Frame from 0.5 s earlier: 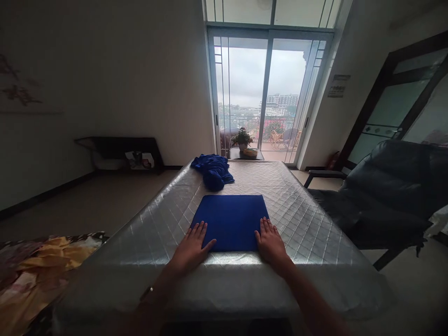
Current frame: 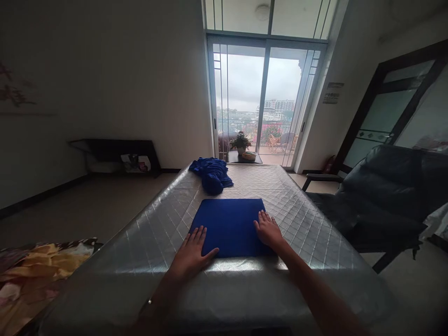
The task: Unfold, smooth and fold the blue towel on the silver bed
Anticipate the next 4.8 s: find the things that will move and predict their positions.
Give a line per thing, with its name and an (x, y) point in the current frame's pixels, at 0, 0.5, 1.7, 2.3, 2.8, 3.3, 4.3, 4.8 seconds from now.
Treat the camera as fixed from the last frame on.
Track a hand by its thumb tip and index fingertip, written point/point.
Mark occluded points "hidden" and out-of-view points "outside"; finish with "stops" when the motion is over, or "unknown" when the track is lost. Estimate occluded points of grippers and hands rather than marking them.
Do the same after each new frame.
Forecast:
left hand: (217, 249)/(207, 229) (221, 240)/(210, 224) (213, 226)/(206, 214) (211, 226)/(205, 215) (216, 217)/(209, 211) (258, 208)/(255, 202) (214, 206)/(208, 201) (217, 204)/(207, 198)
right hand: (255, 222)/(259, 213) (256, 221)/(259, 213) (256, 221)/(259, 213) (252, 206)/(256, 200) (253, 206)/(256, 200) (254, 208)/(255, 200) (254, 207)/(256, 199) (251, 210)/(255, 203)

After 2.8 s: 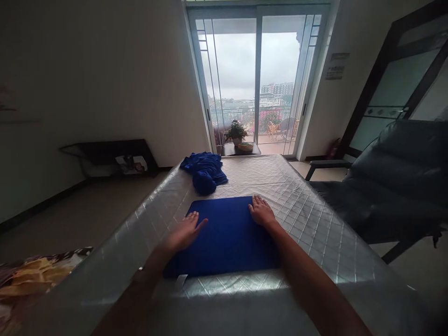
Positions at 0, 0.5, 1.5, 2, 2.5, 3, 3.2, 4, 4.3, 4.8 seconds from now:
left hand: (207, 221)/(201, 214) (255, 207)/(252, 199) (205, 208)/(200, 202) (208, 206)/(198, 199) (246, 215)/(241, 206) (201, 219)/(193, 211) (203, 219)/(194, 210) (225, 223)/(222, 214) (260, 231)/(254, 217) (195, 244)/(192, 229)
right hand: (249, 205)/(253, 197) (251, 207)/(253, 198) (251, 206)/(253, 197) (247, 210)/(253, 201) (248, 210)/(252, 201) (248, 210)/(253, 201) (249, 210)/(253, 201) (251, 221)/(255, 210) stops

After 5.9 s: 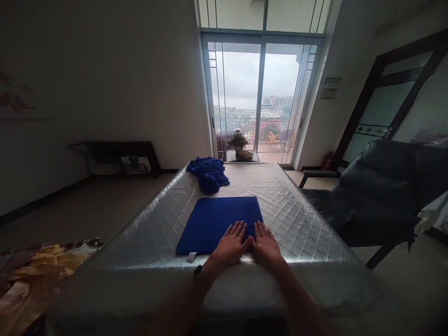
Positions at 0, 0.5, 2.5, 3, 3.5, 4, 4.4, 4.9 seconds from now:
left hand: (251, 239)/(247, 225) (211, 243)/(201, 226) unknown
right hand: (251, 237)/(255, 224) (249, 238)/(256, 226) (247, 213)/(251, 206) (247, 211)/(252, 204) (248, 211)/(252, 204) (247, 207)/(251, 200) stops

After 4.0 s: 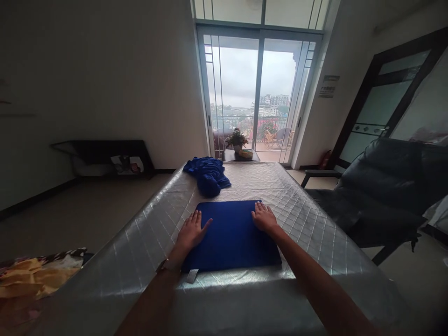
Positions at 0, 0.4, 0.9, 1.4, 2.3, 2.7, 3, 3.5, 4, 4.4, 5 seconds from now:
left hand: (210, 219)/(200, 212) (210, 220)/(199, 212) (253, 216)/(250, 208) (243, 207)/(237, 203) (208, 204)/(199, 201) (234, 213)/(232, 204) (242, 217)/(238, 207) (244, 214)/(239, 206) (213, 213)/(204, 206) (214, 213)/(204, 206) (257, 220)/(252, 211)

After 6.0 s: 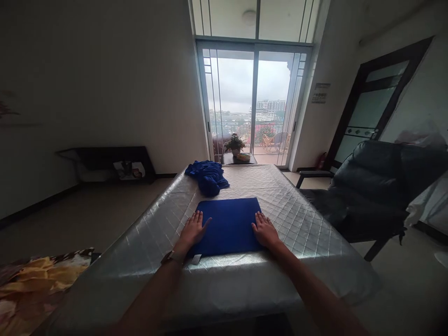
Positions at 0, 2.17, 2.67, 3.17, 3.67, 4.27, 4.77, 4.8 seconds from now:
right hand: (252, 224)/(256, 214) (253, 235)/(256, 223) (254, 236)/(255, 223) (253, 235)/(256, 223) (255, 237)/(255, 225) (257, 243)/(256, 231) stops

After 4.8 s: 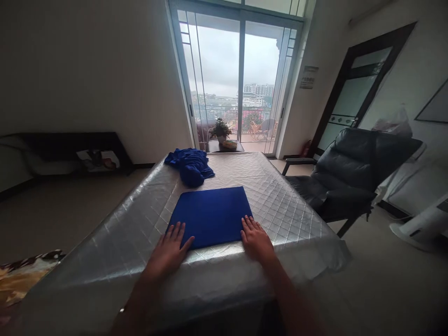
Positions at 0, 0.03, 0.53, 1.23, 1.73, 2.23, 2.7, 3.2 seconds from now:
left hand: (195, 237)/(186, 224) (194, 238)/(183, 224) (196, 240)/(182, 224) (237, 220)/(232, 208) (200, 228)/(200, 216) (189, 235)/(189, 221) (189, 235)/(191, 223) (244, 215)/(239, 205)
right hand: (242, 231)/(242, 218) (242, 231)/(242, 218) (240, 221)/(240, 210) (238, 218)/(240, 207) (237, 218)/(240, 207) (237, 218)/(240, 207) (237, 211)/(241, 202) (239, 214)/(240, 203)

